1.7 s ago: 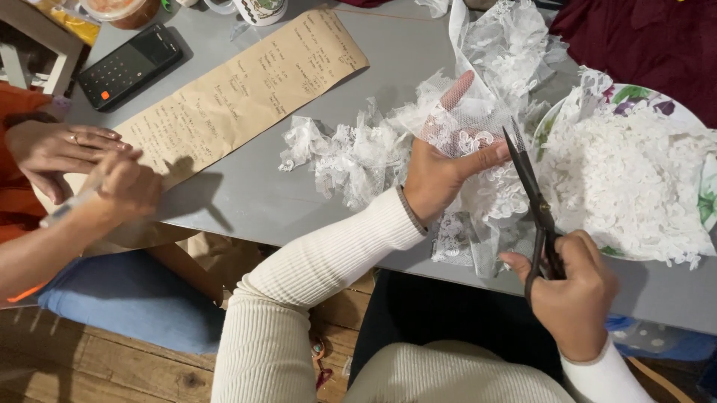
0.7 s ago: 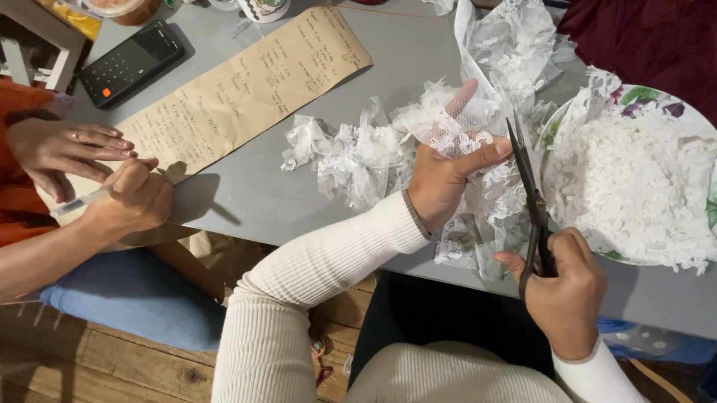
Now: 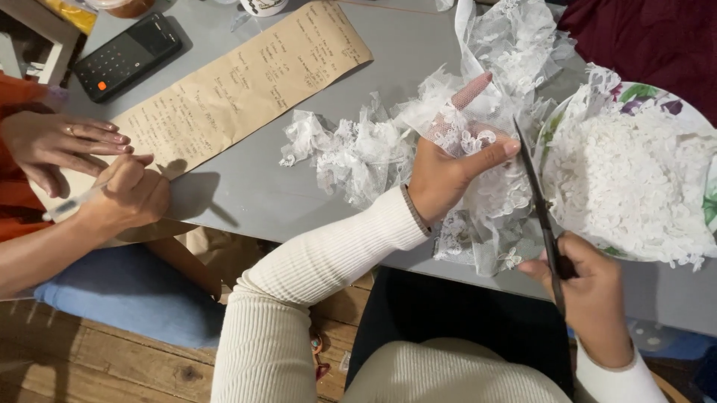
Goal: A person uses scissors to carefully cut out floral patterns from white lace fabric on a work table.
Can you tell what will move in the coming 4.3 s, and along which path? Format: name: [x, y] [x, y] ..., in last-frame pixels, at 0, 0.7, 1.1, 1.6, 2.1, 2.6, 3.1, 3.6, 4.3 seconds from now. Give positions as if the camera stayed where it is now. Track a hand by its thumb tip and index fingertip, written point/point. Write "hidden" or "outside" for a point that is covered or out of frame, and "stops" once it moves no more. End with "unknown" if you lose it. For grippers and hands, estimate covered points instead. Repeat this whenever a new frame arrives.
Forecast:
black metal scissors: [542, 209] [542, 213] [560, 218] [555, 206] [554, 230] [562, 243] [581, 260] [585, 241] [587, 233]
white floral lace fabric: [482, 148] [483, 150] [494, 152] [520, 126] [508, 142] [508, 159] [511, 173] [509, 174] [513, 184]
left hand: [511, 149]/[488, 86] [514, 162]/[485, 188] [521, 162]/[514, 103] [511, 149]/[431, 57] [517, 164]/[526, 109] [519, 169]/[540, 121] [521, 182]/[547, 131] [526, 195]/[553, 139] [527, 209]/[562, 141]
right hand: [523, 265]/[542, 270] [530, 269]/[545, 285] [553, 276]/[567, 288] [540, 257]/[541, 284] [559, 285]/[540, 287] [571, 311]/[568, 314] [587, 319]/[598, 332] [598, 310]/[598, 308] [600, 293]/[613, 302]

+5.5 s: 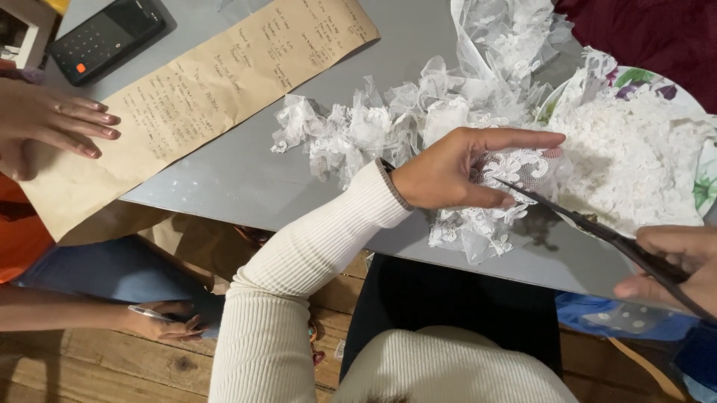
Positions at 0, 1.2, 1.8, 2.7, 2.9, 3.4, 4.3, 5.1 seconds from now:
black metal scissors: [589, 225] [568, 236] [593, 236] [604, 237] [607, 237] [564, 245] [534, 238] [567, 252]
white floral lace fabric: [510, 174] [506, 174] [512, 190] [513, 193] [513, 191] [511, 169] stops
left hand: [516, 206]/[557, 138] [521, 208]/[557, 130] [509, 226]/[562, 166] [508, 233]/[563, 167] [511, 232]/[564, 162] [518, 189]/[557, 124] [528, 183]/[547, 108] [523, 198]/[559, 124]
right hand: [614, 294]/[650, 291] [577, 297]/[593, 311] [647, 299]/[671, 283] [663, 299]/[686, 276] [664, 300]/[694, 274] [568, 311]/[578, 309] [532, 290]/[529, 310] [563, 311]/[582, 324]

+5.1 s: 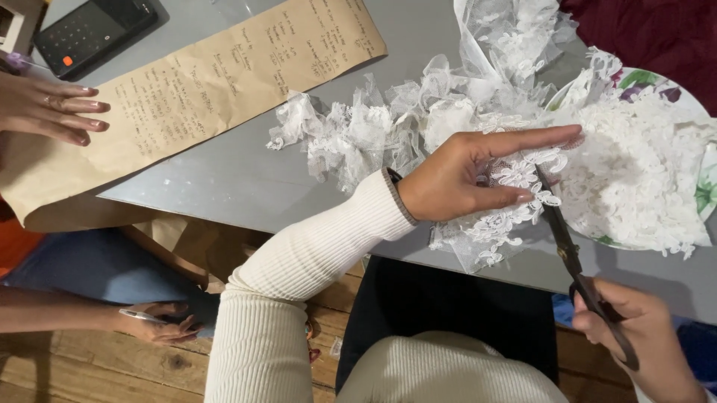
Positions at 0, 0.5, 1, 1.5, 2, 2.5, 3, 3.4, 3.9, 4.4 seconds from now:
black metal scissors: [568, 255] [567, 244] [576, 245] [593, 248] [629, 224] [627, 174] [595, 197] [603, 204] [579, 210] [564, 203]
white floral lace fabric: [515, 177] [511, 185] [509, 192] [512, 198] [508, 160] [514, 170] [497, 145] [500, 139] [503, 135] [495, 138]
left hand: [529, 203]/[570, 128] [527, 211]/[571, 142] [525, 217]/[569, 154] [523, 226]/[573, 163] [533, 173]/[545, 97] [516, 131]/[554, 133] [504, 116]/[504, 48] [507, 154]/[492, 30] [522, 152]/[473, 34] [518, 153]/[476, 39]
right hand: [564, 315]/[582, 327] [574, 311]/[580, 320] [596, 322]/[604, 325] [617, 323]/[640, 322] [606, 289]/[683, 298] [678, 194]/[716, 201] [596, 252]/[639, 238] [579, 249]/[639, 272] [541, 258]/[599, 271] [520, 248]/[587, 269]

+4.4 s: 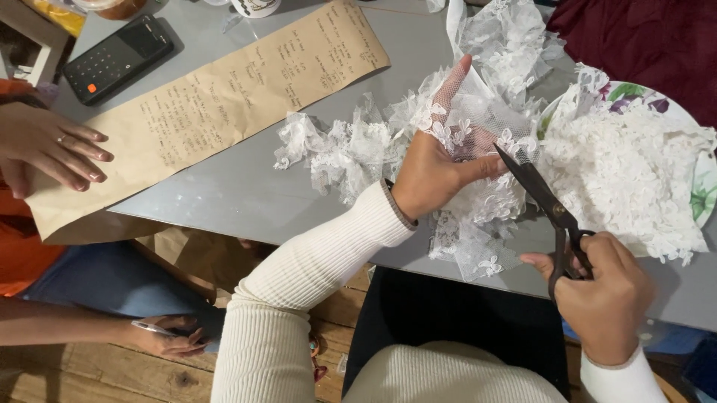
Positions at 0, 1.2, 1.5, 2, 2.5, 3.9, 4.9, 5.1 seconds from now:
black metal scissors: [559, 212] [540, 206] [535, 205] [579, 205] [669, 185] [600, 214] [583, 228] [579, 227]
white floral lace fabric: [486, 150] [480, 150] [482, 154] [492, 160] [492, 155] [478, 197] [493, 191] [491, 194]
left hand: [508, 163]/[464, 61] [502, 153]/[468, 75] [504, 150]/[471, 80] [449, 106]/[471, 106] [478, 116]/[439, 152] [508, 175]/[509, 162] [516, 193]/[529, 147] [518, 191]/[528, 145]
right hand: [518, 256]/[584, 276] [505, 254]/[557, 278] [500, 249]/[548, 272] [544, 265]/[585, 272] [630, 234]/[706, 260] [612, 283]/[662, 263] [571, 281]/[632, 295] [564, 282]/[627, 295]

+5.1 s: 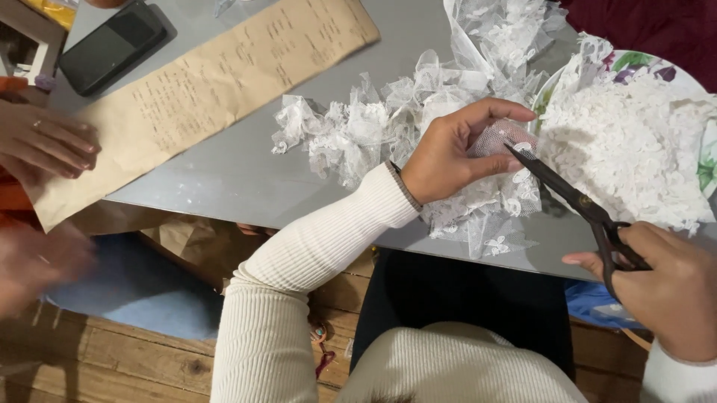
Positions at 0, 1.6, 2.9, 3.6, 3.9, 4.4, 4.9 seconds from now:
black metal scissors: [585, 203] [600, 192] [583, 194] [561, 178] [555, 177] [547, 175] [547, 179]
white floral lace fabric: [493, 170] [485, 177] [480, 144] [479, 150] stops
left hand: [520, 166]/[530, 117] [522, 167]/[504, 183] [500, 118]/[477, 47] [505, 139]/[493, 58] [503, 138]/[488, 62] [497, 132]/[480, 65] [498, 135]/[477, 58]
right hand: [569, 259]/[633, 269] [630, 253]/[681, 221] [550, 247]/[611, 254] [525, 227]/[589, 229] [520, 224]/[587, 236] [508, 217]/[573, 240] [510, 224]/[571, 244]

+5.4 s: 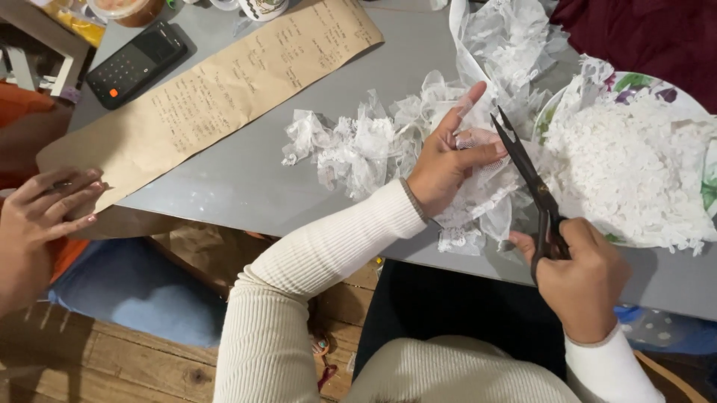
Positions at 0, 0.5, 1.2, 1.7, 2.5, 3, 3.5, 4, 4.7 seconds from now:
black metal scissors: [542, 194] [545, 191] [545, 200] [556, 212] [574, 214] [571, 215] [585, 212] [626, 195] [635, 240]
white floral lace fabric: [484, 170] [480, 170] [478, 165] [480, 170] [479, 168] [478, 169] [480, 174] [509, 169] [545, 155]
left hand: [501, 153]/[480, 85] [498, 153]/[481, 90] [506, 152]/[478, 73] [511, 159]/[491, 79] [515, 171]/[501, 82] [514, 171]/[502, 83] [513, 186]/[511, 94] [494, 161]/[500, 115] [563, 181]/[570, 181]
right hand: [511, 234]/[562, 254] [511, 234]/[571, 253] [530, 251]/[547, 256] [552, 264]/[571, 270] [589, 273]/[613, 285] [587, 275]/[608, 282] [604, 279]/[646, 281] [643, 247]/[660, 276] [681, 311]/[633, 328]

